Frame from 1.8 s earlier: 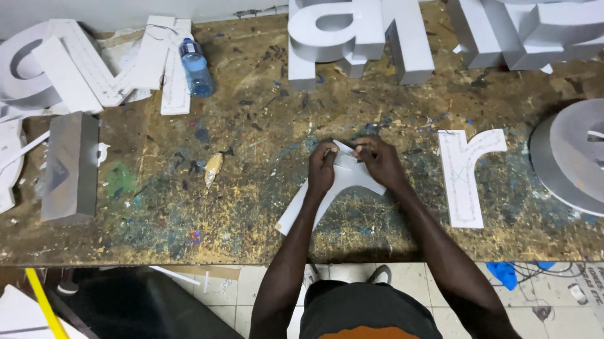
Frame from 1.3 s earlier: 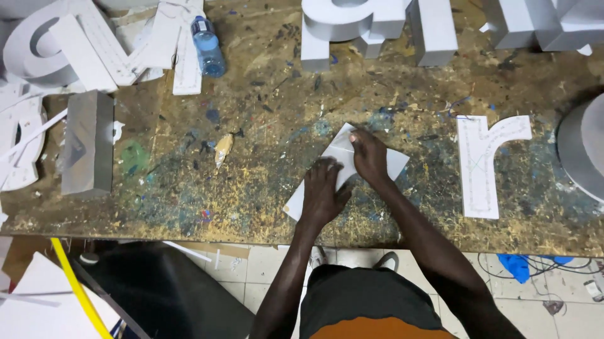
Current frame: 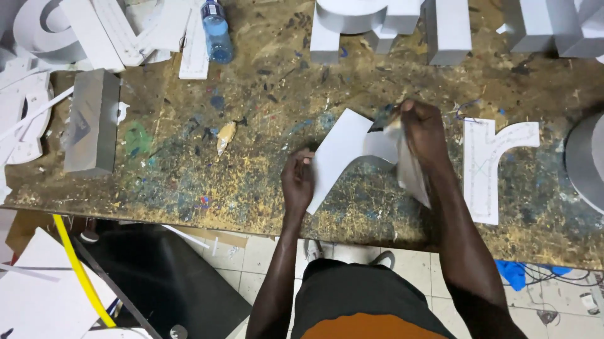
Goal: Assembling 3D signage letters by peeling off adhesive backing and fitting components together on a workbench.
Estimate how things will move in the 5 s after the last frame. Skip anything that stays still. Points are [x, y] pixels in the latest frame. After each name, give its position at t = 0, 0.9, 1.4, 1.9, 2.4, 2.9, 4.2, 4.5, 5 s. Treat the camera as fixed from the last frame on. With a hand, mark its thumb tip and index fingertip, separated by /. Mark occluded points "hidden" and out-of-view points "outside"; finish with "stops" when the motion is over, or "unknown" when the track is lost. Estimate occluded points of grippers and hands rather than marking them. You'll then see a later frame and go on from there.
white hollow 3D letter r: [342, 151] [357, 144] [353, 144] [352, 144] [351, 144] [350, 146] [330, 131] [339, 132] [341, 155]
large piece of white and tan backing film: [409, 160] [475, 193] stops
left hand: [305, 158]/[312, 156] [318, 163]/[322, 158] [314, 163]/[323, 159] [314, 164]/[323, 158] [320, 164]/[325, 150] [319, 166]/[325, 166] [299, 155]/[305, 148] [324, 157]/[325, 139] [307, 163]/[326, 123]
right hand: [403, 100]/[391, 116] [335, 155]/[333, 154] [333, 159]/[331, 157] [333, 157]/[332, 154] [329, 157]/[331, 157] [315, 188]/[322, 155] [325, 161]/[318, 138] [369, 158]/[366, 147] [375, 158]/[378, 151]

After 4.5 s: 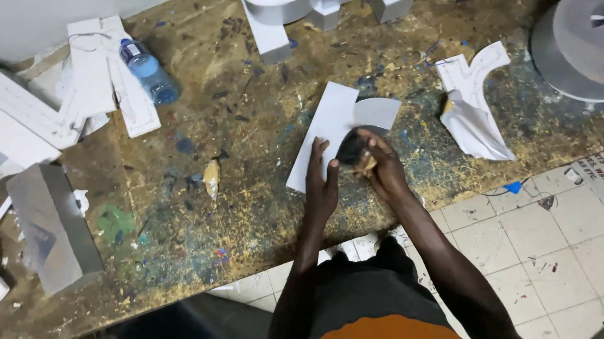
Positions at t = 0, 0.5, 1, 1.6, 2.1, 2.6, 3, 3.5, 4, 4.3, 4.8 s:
white hollow 3D letter r: [335, 127] [339, 147] [323, 141] [320, 141] [321, 140] [322, 140] [322, 140] [325, 143] [327, 145] [328, 146] [335, 141]
small piece of white and tan backing film: hidden hidden hidden hidden hidden hidden [335, 163] [338, 170] [349, 186] [406, 132] hidden
left hand: [334, 159]/[322, 140] [309, 170]/[312, 123] [319, 148]/[314, 131] [317, 148]/[314, 132] [318, 147]/[315, 133] [319, 147]/[316, 132] [319, 147]/[317, 134] [337, 157]/[320, 131] [336, 159]/[320, 132] [334, 160]/[321, 134] [382, 148]/[374, 130]
right hand: [372, 139]/[362, 129] [380, 138]/[378, 129] [332, 159]/[322, 155] [329, 160]/[325, 158] [332, 159]/[326, 158] [333, 160]/[326, 158] [339, 163]/[331, 159] [348, 166]/[336, 165] [360, 175]/[349, 176] [428, 99]/[427, 103] [504, 111]/[512, 89]

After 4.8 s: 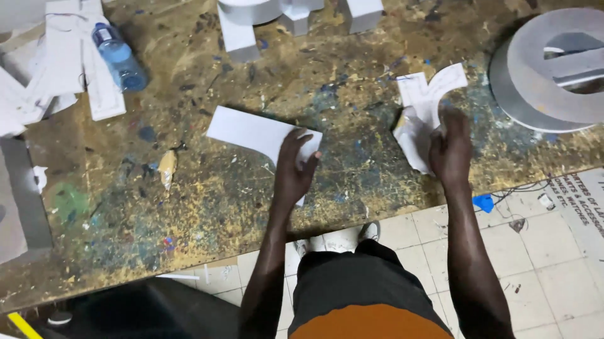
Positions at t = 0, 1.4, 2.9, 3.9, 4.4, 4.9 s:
white hollow 3D letter r: [274, 143] [279, 143] [272, 143] [288, 153] [344, 115] [371, 110]
flat white letter r backing plate with wires: [427, 104] [427, 104] [427, 104] [328, 129] [300, 134] [312, 143]
large piece of white and tan backing film: [415, 141] [340, 151] [187, 165] stops
left hand: [320, 155]/[313, 136] [317, 158]/[334, 148] [254, 159]/[246, 136] [300, 153]/[272, 150] [296, 142]/[296, 129] [282, 127]/[272, 134]
right hand: [437, 131]/[444, 110] [324, 144]/[324, 140] [246, 160]/[238, 145] [342, 175]/[352, 151] [336, 153]/[359, 120] [328, 154]/[332, 131]

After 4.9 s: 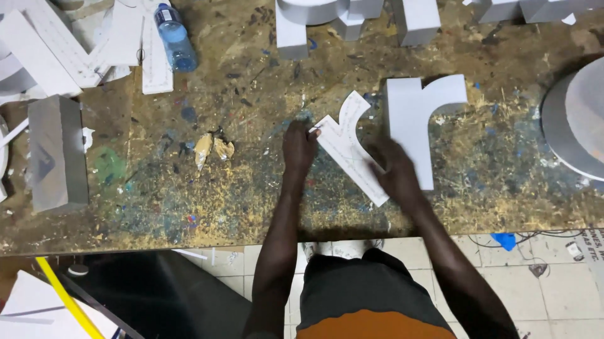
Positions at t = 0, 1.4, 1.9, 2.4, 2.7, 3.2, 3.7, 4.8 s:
flat white letter r backing plate with wires: [347, 149] [335, 168] [336, 167] [338, 169] [333, 169] [333, 166] [335, 161] [333, 155]
left hand: [321, 128]/[309, 133] [318, 136]/[324, 132] [322, 133]/[321, 124] [326, 135]/[324, 130] [326, 133]/[324, 128] [324, 133]/[325, 128] [327, 142]/[326, 129] [328, 157]/[305, 143]
right hand: [363, 163]/[371, 141] [316, 147]/[325, 136] [320, 143]/[323, 137] [330, 144]/[325, 141] [334, 138]/[331, 134] [323, 171]/[325, 152] [327, 188]/[329, 166] [314, 201]/[324, 182]

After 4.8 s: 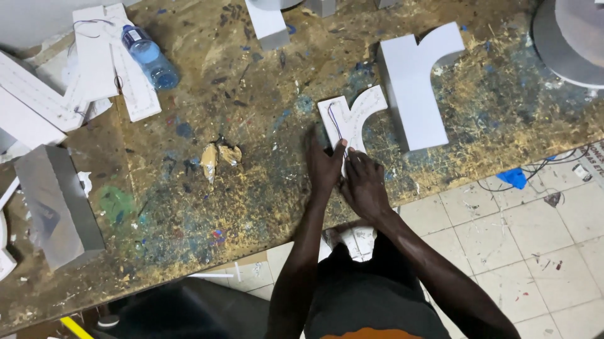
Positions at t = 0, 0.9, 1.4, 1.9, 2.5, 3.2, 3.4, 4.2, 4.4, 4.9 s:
white hollow 3D letter r: [415, 85] [416, 76] [397, 77] [392, 73] [380, 66] [361, 68] [361, 76] [362, 114] [362, 114] [352, 115]
flat white letter r backing plate with wires: [349, 130] [354, 111] [336, 105] [338, 92] [332, 86] [306, 80] [305, 81] [344, 81] [346, 83] [347, 103]
left hand: [345, 132]/[314, 127] [359, 126]/[359, 140] [343, 118]/[318, 107] [351, 111]/[324, 92] [334, 100]/[314, 85] [312, 86]/[295, 72] [311, 86]/[292, 73] [354, 104]/[345, 78] [357, 106]/[347, 83] [361, 115]/[358, 92]
right hand: [341, 181]/[345, 160] [395, 131]/[398, 117] [405, 113]/[417, 72] [424, 102]/[418, 65] [407, 95]/[401, 60] [395, 93]/[382, 75] [393, 101]/[379, 84] [387, 126]/[374, 117] [382, 121]/[389, 106] [377, 125]/[372, 109]

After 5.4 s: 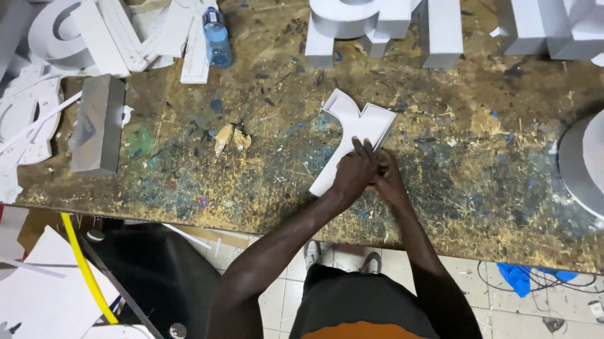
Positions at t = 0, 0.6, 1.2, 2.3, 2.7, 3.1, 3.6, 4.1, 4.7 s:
white hollow 3D letter r: [354, 143] [348, 142] [349, 140] [351, 126] [336, 116] [409, 71] outside outside outside
left hand: [362, 162]/[365, 142] [364, 159]/[363, 141] [360, 168]/[353, 146] [351, 161]/[357, 152] [347, 157]/[341, 141] [401, 111]/[390, 118] [432, 16]/[438, 19] [430, 65]/[415, 59] [502, 163]/[507, 152]
right hand: [367, 166]/[383, 148] [376, 113]/[380, 105] [380, 115]/[382, 106] [366, 165]/[354, 155] [348, 158]/[355, 146] [409, 148]/[418, 136] [454, 34]/[459, 35] [443, 25]/[450, 21] [524, 144]/[524, 138]

